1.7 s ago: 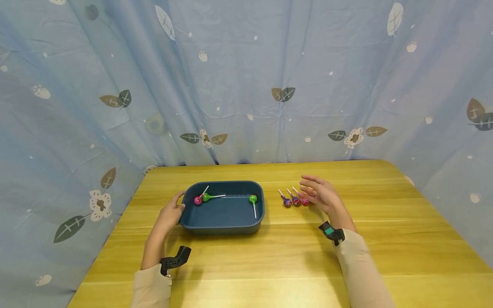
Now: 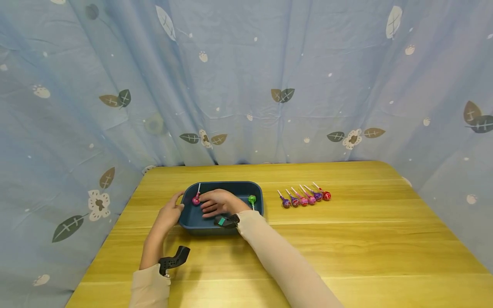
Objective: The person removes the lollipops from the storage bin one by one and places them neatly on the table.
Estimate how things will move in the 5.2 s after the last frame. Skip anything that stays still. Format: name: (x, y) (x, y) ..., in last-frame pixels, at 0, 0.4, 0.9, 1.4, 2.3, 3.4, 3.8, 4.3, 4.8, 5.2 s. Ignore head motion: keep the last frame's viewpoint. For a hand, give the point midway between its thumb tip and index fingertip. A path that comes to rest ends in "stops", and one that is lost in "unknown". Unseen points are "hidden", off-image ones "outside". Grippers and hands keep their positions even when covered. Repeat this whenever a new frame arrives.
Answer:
pink lollipop: (196, 199) (193, 210) (195, 216) (196, 219) (212, 204) (238, 203) (251, 194) (276, 181) (293, 177) (310, 177)
right hand: (196, 199) (192, 203) (190, 211) (189, 214) (210, 197) (238, 201) (251, 192) (277, 178) (293, 176) (310, 175)

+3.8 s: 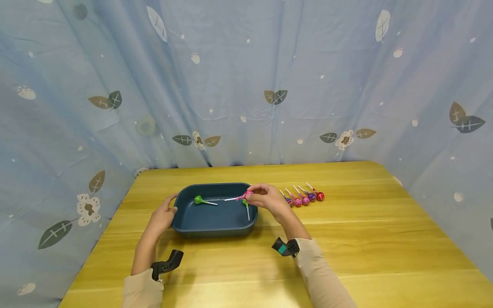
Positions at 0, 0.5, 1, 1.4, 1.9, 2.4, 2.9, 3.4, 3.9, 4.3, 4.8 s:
pink lollipop: (245, 196) (270, 182) (286, 178) (303, 177) (322, 180) (329, 188) (326, 193) (327, 195) stops
right hand: (245, 194) (271, 179) (287, 177) (303, 176) (323, 179) (330, 186) (328, 192) (326, 194) (327, 194) (329, 191) (311, 185)

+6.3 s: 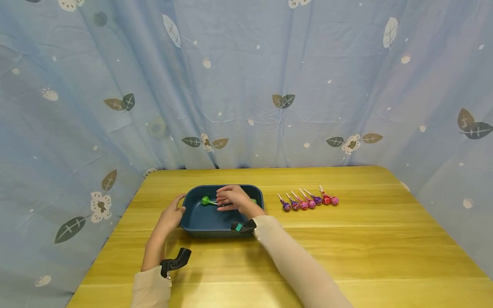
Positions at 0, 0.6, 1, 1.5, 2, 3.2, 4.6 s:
green lollipop: (207, 201) (207, 201) (203, 209) (206, 215) (210, 207) (241, 199) (293, 196)
right hand: (215, 194) (203, 201) (202, 205) (200, 212) (203, 211) (237, 196) (291, 191)

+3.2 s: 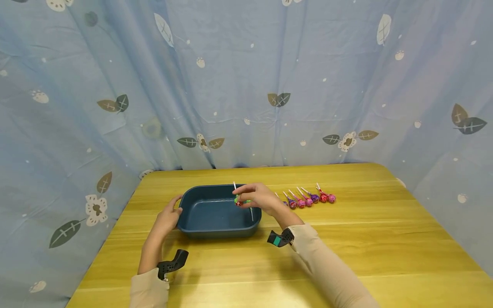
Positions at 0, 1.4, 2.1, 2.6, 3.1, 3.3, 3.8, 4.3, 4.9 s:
green lollipop: (237, 198) (290, 194) (317, 185) (330, 189) (338, 193) (337, 192) (336, 195) stops
right hand: (234, 196) (288, 189) (316, 181) (329, 185) (336, 188) (336, 189) (333, 191) (333, 192) (333, 187)

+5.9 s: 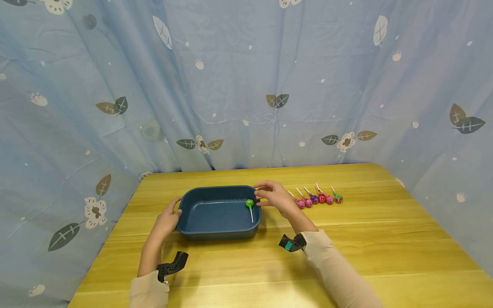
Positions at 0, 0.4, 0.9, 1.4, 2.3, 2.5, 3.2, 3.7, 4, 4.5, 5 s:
green lollipop: (250, 205) (250, 205) (250, 205) (240, 210) (231, 207) (230, 207) (227, 206) (237, 201) (246, 198) (267, 195) (291, 205)
right hand: (253, 190) (238, 193) (230, 198) (231, 196) (230, 204) (228, 207) (225, 207) (235, 202) (244, 199) (266, 197) (289, 206)

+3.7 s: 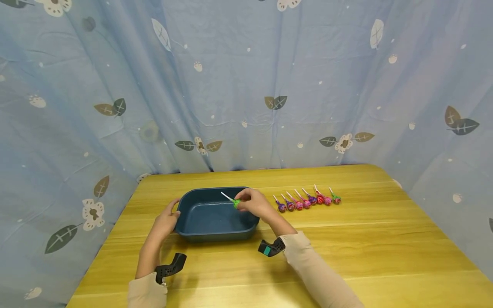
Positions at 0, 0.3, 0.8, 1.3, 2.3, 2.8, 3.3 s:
green lollipop: (235, 203) (244, 200) (266, 197) (289, 206) (323, 204) (343, 197) (345, 198)
right hand: (234, 204) (243, 200) (264, 198) (287, 207) (322, 206) (342, 198) (344, 198)

